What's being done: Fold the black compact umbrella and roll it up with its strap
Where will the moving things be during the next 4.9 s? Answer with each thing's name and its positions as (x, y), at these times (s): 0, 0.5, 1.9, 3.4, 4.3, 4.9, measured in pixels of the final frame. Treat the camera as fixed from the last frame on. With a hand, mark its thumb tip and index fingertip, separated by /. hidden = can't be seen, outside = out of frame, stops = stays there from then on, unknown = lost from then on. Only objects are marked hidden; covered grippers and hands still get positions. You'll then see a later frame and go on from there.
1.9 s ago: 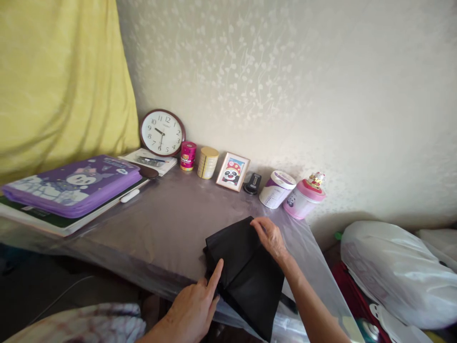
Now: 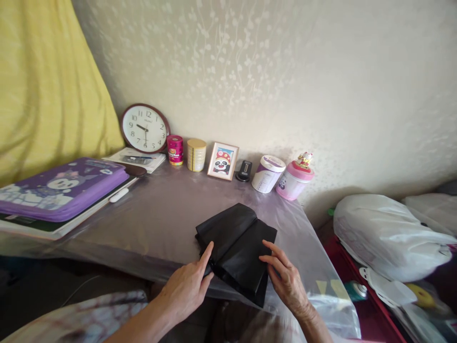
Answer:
right hand: (272, 265)/(260, 259) (253, 225)/(246, 221) (220, 215)/(215, 215) (251, 208)/(247, 207) (273, 262)/(264, 249) (270, 263)/(261, 257)

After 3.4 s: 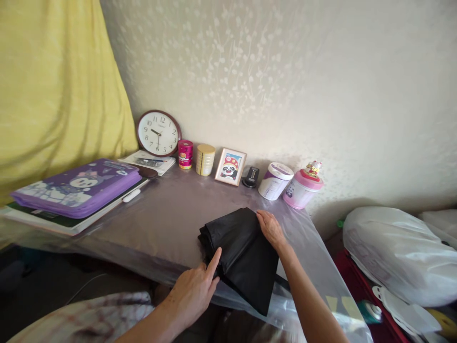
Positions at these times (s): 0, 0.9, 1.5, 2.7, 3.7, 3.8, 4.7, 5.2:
right hand: (258, 215)/(254, 213) (280, 273)/(271, 258) (278, 273)/(268, 266) (224, 219)/(220, 219) (248, 212)/(245, 208) (246, 214)/(243, 209) (230, 220)/(226, 219) (236, 242)/(227, 238)

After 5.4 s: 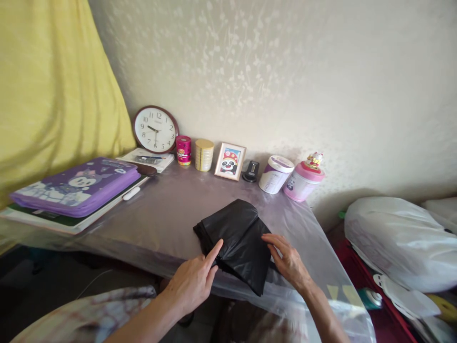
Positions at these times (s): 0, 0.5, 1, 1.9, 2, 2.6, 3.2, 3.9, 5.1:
right hand: (269, 245)/(260, 238) (276, 267)/(262, 259) (266, 234)/(256, 228) (222, 211)/(218, 212) (220, 212)/(217, 213) (226, 220)/(220, 217) (245, 207)/(242, 202) (275, 237)/(269, 229) (251, 227)/(242, 220)

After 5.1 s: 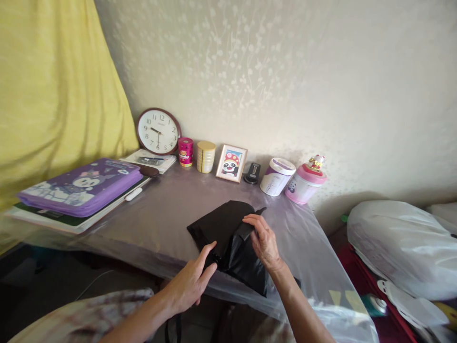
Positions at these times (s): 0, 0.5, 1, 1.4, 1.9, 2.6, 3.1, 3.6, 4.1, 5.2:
left hand: (216, 262)/(216, 244) (217, 266)/(214, 243) (212, 266)/(208, 235) (213, 271)/(221, 242) (214, 271)/(220, 243) (213, 271)/(220, 242) (213, 271)/(220, 243) (214, 270)/(221, 242) (218, 272)/(223, 242) (213, 271)/(218, 243)
right hand: (252, 229)/(243, 222) (230, 216)/(221, 212) (219, 217)/(215, 217) (218, 218)/(215, 217) (229, 224)/(224, 222) (237, 206)/(234, 207) (239, 205)/(235, 209) (239, 205)/(235, 208) (240, 205)/(236, 208) (230, 220)/(225, 216)

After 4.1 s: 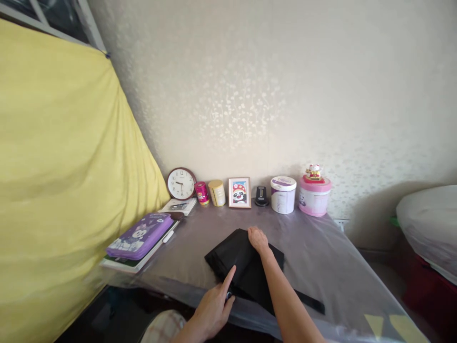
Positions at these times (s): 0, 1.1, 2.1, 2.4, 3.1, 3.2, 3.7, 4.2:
left hand: (231, 296)/(233, 266) (229, 297)/(231, 269) (228, 287)/(228, 262) (228, 284)/(226, 262) (231, 299)/(230, 271) (231, 303)/(231, 274) stops
right hand: (249, 229)/(248, 233) (237, 245)/(233, 242) (279, 282)/(267, 270) (272, 273)/(260, 265) (238, 240)/(230, 238) (234, 242)/(227, 240) (227, 246)/(222, 248) (234, 257)/(228, 254)

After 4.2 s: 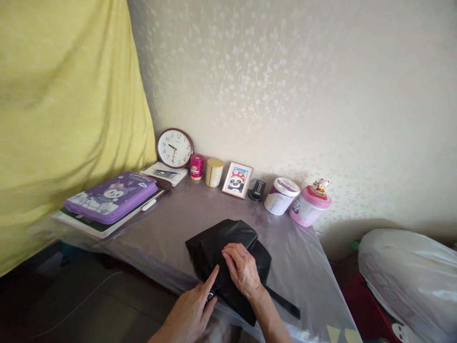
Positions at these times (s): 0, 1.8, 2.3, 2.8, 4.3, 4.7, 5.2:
black compact umbrella: (228, 263) (233, 262) (233, 266) (234, 270) (226, 272) stops
left hand: (212, 298)/(218, 268) (211, 290)/(210, 263) unknown
right hand: (227, 254)/(221, 249) (283, 250)/(277, 248) unknown

